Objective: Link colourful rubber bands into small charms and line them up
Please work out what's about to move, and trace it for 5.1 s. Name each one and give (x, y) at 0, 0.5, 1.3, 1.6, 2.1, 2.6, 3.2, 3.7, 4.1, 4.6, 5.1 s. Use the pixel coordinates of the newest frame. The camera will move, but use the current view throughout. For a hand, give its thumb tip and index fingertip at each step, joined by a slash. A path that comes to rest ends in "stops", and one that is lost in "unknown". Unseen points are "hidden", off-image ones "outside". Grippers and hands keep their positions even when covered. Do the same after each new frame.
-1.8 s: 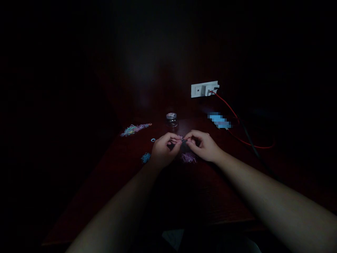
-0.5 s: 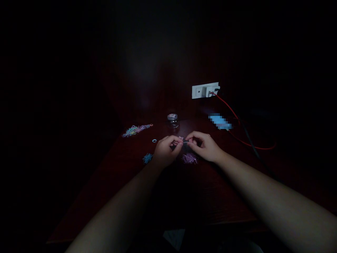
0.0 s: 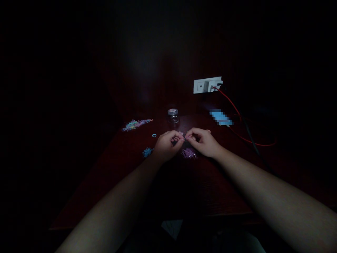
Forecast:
small purple rubber band link: (185, 138) (185, 139) (185, 140) (185, 139) (185, 138) (184, 139) (186, 142) (184, 149) (185, 152) stops
left hand: (183, 140)/(183, 140) (184, 140)/(183, 141) (183, 141)/(183, 141) (183, 140)/(183, 141) (182, 140)/(182, 140) (181, 139)/(182, 138) (185, 144)/(185, 140) (180, 152)/(183, 148) (183, 153)/(185, 150) (179, 151)/(184, 151) (182, 153)/(185, 154)
right hand: (187, 139)/(186, 139) (187, 138)/(188, 141) (188, 138)/(188, 140) (188, 139)/(188, 139) (188, 138)/(188, 138) (188, 137)/(188, 138) (188, 139)/(188, 141) (193, 145)/(192, 147) (191, 147)/(189, 148) (192, 143)/(191, 145) (189, 147)/(190, 148)

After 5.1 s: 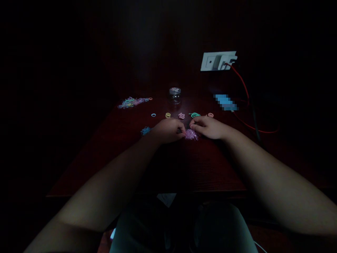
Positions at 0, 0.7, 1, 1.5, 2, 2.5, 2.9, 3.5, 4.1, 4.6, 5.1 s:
left hand: (183, 134)/(185, 135) (183, 135)/(184, 136) (184, 135)/(185, 135) (184, 135)/(185, 135) (183, 135)/(185, 135) (181, 133)/(183, 132) (182, 133)/(184, 132) (183, 133)/(184, 131) (177, 120)/(175, 121) (137, 113)/(133, 110) (138, 110)/(133, 106)

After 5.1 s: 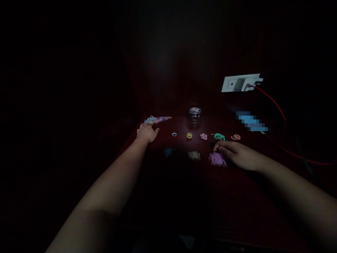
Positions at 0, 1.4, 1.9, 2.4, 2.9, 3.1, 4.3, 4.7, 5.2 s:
pale green rubber band link: hidden (205, 134) (215, 145) stops
left hand: (159, 128)/(154, 125) (202, 136)/(200, 132) (213, 148)/(212, 142) (211, 146)/(210, 141) (213, 146)/(212, 142) (212, 146)/(212, 142) (210, 146)/(209, 143) (211, 145)/(209, 143) (213, 149)/(212, 145)
right hand: (219, 148)/(215, 152) (216, 146)/(214, 140) (217, 147)/(214, 145) (217, 148)/(216, 148) stops

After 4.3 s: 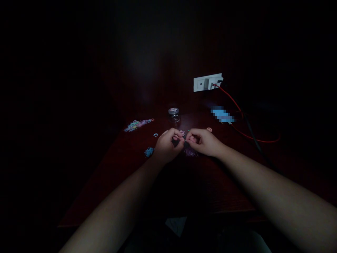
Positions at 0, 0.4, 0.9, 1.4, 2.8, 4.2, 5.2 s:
left hand: (183, 141)/(182, 138) (183, 140)/(181, 138) (186, 142)/(185, 139) (182, 142)/(183, 141) (174, 134)/(173, 137) (179, 135)/(177, 136) (181, 141)/(179, 142)

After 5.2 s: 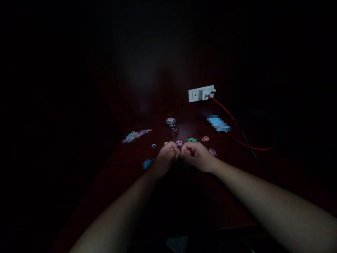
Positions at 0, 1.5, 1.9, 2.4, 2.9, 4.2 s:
left hand: (178, 152)/(176, 153) (182, 151)/(180, 148) (182, 153)/(183, 153) (181, 152)/(181, 150) (179, 152)/(179, 151) (177, 153)/(178, 152)
right hand: (182, 157)/(184, 158) (183, 149)/(188, 151) (182, 150)/(187, 152) (183, 151)/(187, 152) (185, 149)/(187, 150) (184, 153)/(186, 154)

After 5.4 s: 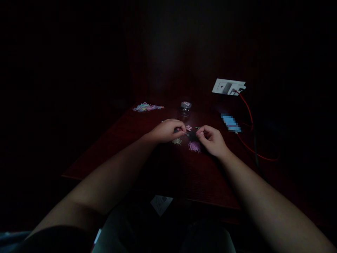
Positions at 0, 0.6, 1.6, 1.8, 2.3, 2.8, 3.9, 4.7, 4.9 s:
pale green rubber band link: (187, 134) (180, 137) (180, 139) (180, 139) (180, 141) hidden hidden hidden hidden
left hand: (184, 133)/(186, 133) (179, 136)/(181, 137) (178, 138)/(181, 140) (178, 137)/(181, 139) (179, 142)/(180, 140) (178, 148)/(183, 141) (158, 115)/(157, 117) (143, 113)/(143, 112) (142, 112)/(143, 112)

